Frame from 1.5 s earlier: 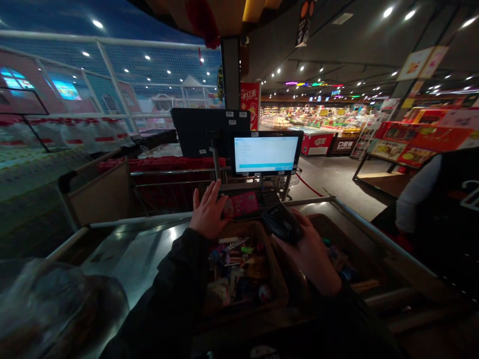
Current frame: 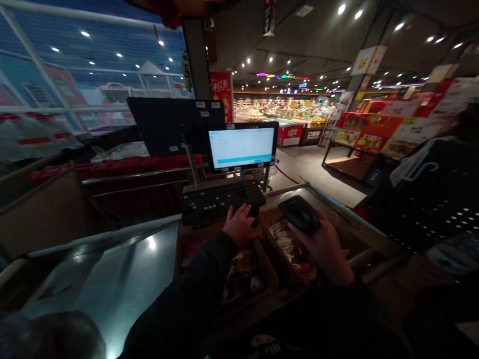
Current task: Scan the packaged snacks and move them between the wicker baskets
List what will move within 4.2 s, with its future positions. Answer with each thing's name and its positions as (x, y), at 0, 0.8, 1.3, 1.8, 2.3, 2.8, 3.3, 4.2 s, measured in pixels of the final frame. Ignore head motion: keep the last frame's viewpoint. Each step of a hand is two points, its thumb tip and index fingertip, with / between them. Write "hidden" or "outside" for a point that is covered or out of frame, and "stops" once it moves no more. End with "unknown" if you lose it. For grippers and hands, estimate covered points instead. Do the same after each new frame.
black handheld barcode scanner: (299, 213) (336, 202) (327, 193) (335, 193) (317, 198) (302, 204) (297, 213) (260, 226)
slim white snack stick packet: hidden hidden hidden (286, 220) (258, 180) (248, 177) (246, 179) (219, 244)
left hand: (260, 237)/(254, 223) (287, 230)/(288, 229) (287, 236)/(287, 232) (287, 216)/(286, 212) (263, 183)/(263, 178) (247, 183)/(248, 176) (242, 185)/(242, 179) (218, 242)/(212, 227)
right hand: (290, 225)/(292, 214) (329, 210)/(330, 203) (322, 200)/(323, 193) (329, 200)/(329, 194) (313, 208)/(310, 196) (297, 217)/(293, 202) (291, 225)/(287, 210) (256, 239)/(255, 222)

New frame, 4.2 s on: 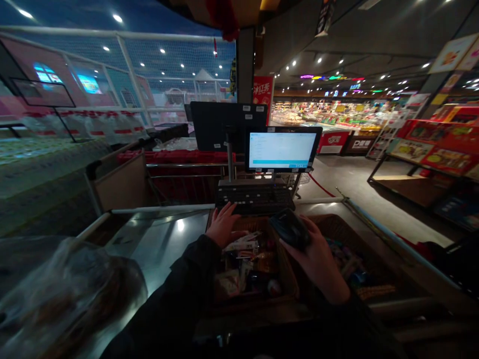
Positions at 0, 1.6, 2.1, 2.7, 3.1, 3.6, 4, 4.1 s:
black handheld barcode scanner: (290, 228) (364, 212) (372, 215) (348, 213) (324, 216) (309, 222) (303, 226) (300, 226)
slim white snack stick packet: hidden hidden (330, 237) (303, 187) (279, 184) (269, 184) (260, 192) (254, 200)
left hand: (244, 235)/(241, 220) (318, 257)/(318, 257) (320, 229)/(318, 234) (292, 183)/(290, 190) (269, 180)/(268, 186) (257, 182)/(256, 188) (248, 189)/(248, 194) (243, 196)/(243, 201)
right hand: (284, 240)/(285, 224) (357, 219)/(356, 212) (364, 222)/(365, 215) (341, 222)/(340, 209) (318, 229)/(317, 211) (304, 234)/(302, 217) (297, 239)/(297, 219) (294, 239)/(294, 220)

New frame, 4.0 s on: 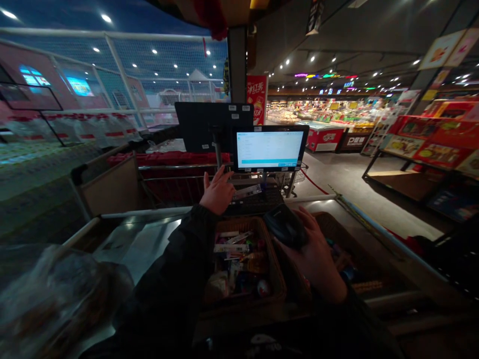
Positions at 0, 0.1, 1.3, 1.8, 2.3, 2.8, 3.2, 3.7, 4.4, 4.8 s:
black handheld barcode scanner: (285, 225) (282, 226) (316, 229) (366, 228) (358, 217) (357, 215) (347, 208) (312, 211) (284, 223) (280, 228)
slim white snack stick packet: hidden hidden hidden hidden hidden (313, 225) (304, 190) (276, 176) (260, 181) (255, 183)
left hand: (233, 190)/(234, 195) (229, 197)/(230, 202) (260, 253)/(258, 245) (299, 250)/(300, 240) (299, 246)/(302, 242) (299, 224)/(300, 221) (289, 195)/(290, 190) (262, 185)/(262, 177) (246, 189)/(246, 182) (241, 192)/(242, 184)
right hand: (280, 239)/(280, 219) (276, 239)/(277, 220) (309, 240)/(311, 226) (354, 236)/(358, 226) (350, 225)/(352, 215) (349, 221)/(351, 212) (339, 217)/(339, 207) (303, 224)/(302, 205) (277, 238)/(277, 214) (273, 242)/(274, 219)

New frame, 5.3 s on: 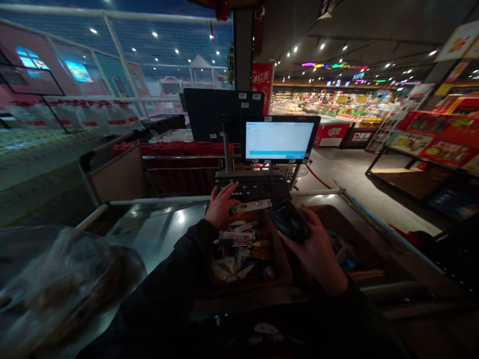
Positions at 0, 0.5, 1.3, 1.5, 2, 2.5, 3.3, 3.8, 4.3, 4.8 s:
black handheld barcode scanner: (289, 220) (282, 223) (351, 216) (363, 214) (366, 207) (366, 208) (342, 202) (317, 205) (300, 210) (295, 219)
slim white snack stick packet: (251, 206) (242, 233) (242, 233) (242, 233) (242, 233) hidden hidden hidden hidden hidden
slim white snack stick packet: hidden hidden hidden hidden hidden (330, 228) (307, 172) (285, 168) (270, 170) (262, 195)
left hand: (239, 213)/(240, 206) (231, 246)/(232, 238) (295, 241)/(293, 231) (305, 236)/(303, 231) (307, 236)/(309, 238) (312, 230)/(315, 234) (290, 181)/(285, 179) (268, 176)/(265, 175) (256, 177)/(253, 176) (252, 202)/(249, 199)
right hand: (283, 231)/(284, 215) (278, 234)/(278, 219) (342, 224)/(345, 213) (353, 221)/(356, 211) (359, 215)/(361, 203) (358, 215)/(360, 205) (335, 212)/(334, 197) (311, 216)/(310, 198) (294, 222)/(293, 206) (288, 229)/(288, 213)

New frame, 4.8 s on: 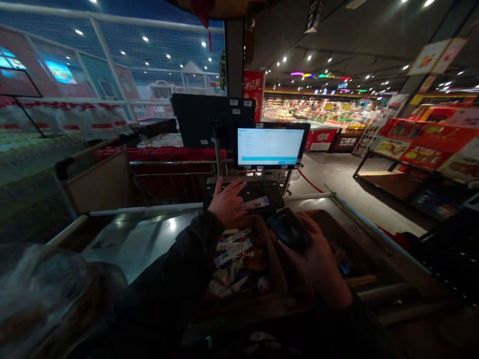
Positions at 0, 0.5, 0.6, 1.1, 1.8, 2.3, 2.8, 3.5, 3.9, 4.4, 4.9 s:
black handheld barcode scanner: (289, 228) (294, 231) (304, 230) (364, 229) (371, 222) (371, 220) (361, 217) (308, 212) (296, 218) (293, 224) (279, 233)
slim white snack stick packet: (254, 203) (240, 273) (240, 273) hidden hidden hidden hidden hidden hidden hidden hidden
white and red snack pouch: hidden hidden hidden hidden hidden (315, 235) (315, 191) (273, 177) (257, 177) (243, 203) (240, 276)
left hand: (244, 210)/(241, 208) (240, 264)/(243, 243) (244, 257)/(245, 237) (293, 246)/(294, 238) (303, 248)/(304, 247) (303, 231)/(305, 230) (290, 190)/(289, 193) (250, 173)/(250, 176) (238, 172)/(239, 175) (233, 193)/(233, 198) (231, 252)/(234, 251)
right hand: (282, 239)/(282, 222) (288, 243)/(288, 226) (296, 241)/(297, 225) (352, 237)/(357, 225) (360, 231)/(362, 220) (361, 226)/(364, 217) (352, 224)/(354, 214) (302, 223)/(301, 205) (290, 228)/(288, 211) (286, 236)/(287, 220) (273, 244)/(275, 227)

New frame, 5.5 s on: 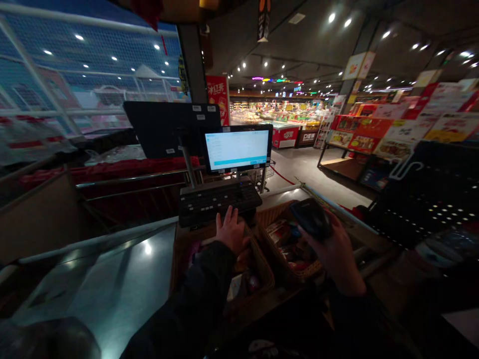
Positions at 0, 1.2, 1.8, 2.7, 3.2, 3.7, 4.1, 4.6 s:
black handheld barcode scanner: (311, 217) (324, 191) (321, 192) (340, 200) (339, 200) (327, 196) (295, 204) (281, 210)
slim white snack stick packet: hidden hidden hidden hidden hidden (285, 189) (250, 178) (243, 182)
left hand: (249, 239)/(245, 229) (279, 229)/(278, 226) (280, 230)/(277, 232) unknown
right hand: (302, 227)/(306, 216) (319, 197)/(319, 190) (317, 198)/(318, 190) (334, 207)/(337, 197) (332, 208)/(335, 198) (322, 203)/(322, 196) (290, 213)/(287, 197) (276, 221)/(273, 203)

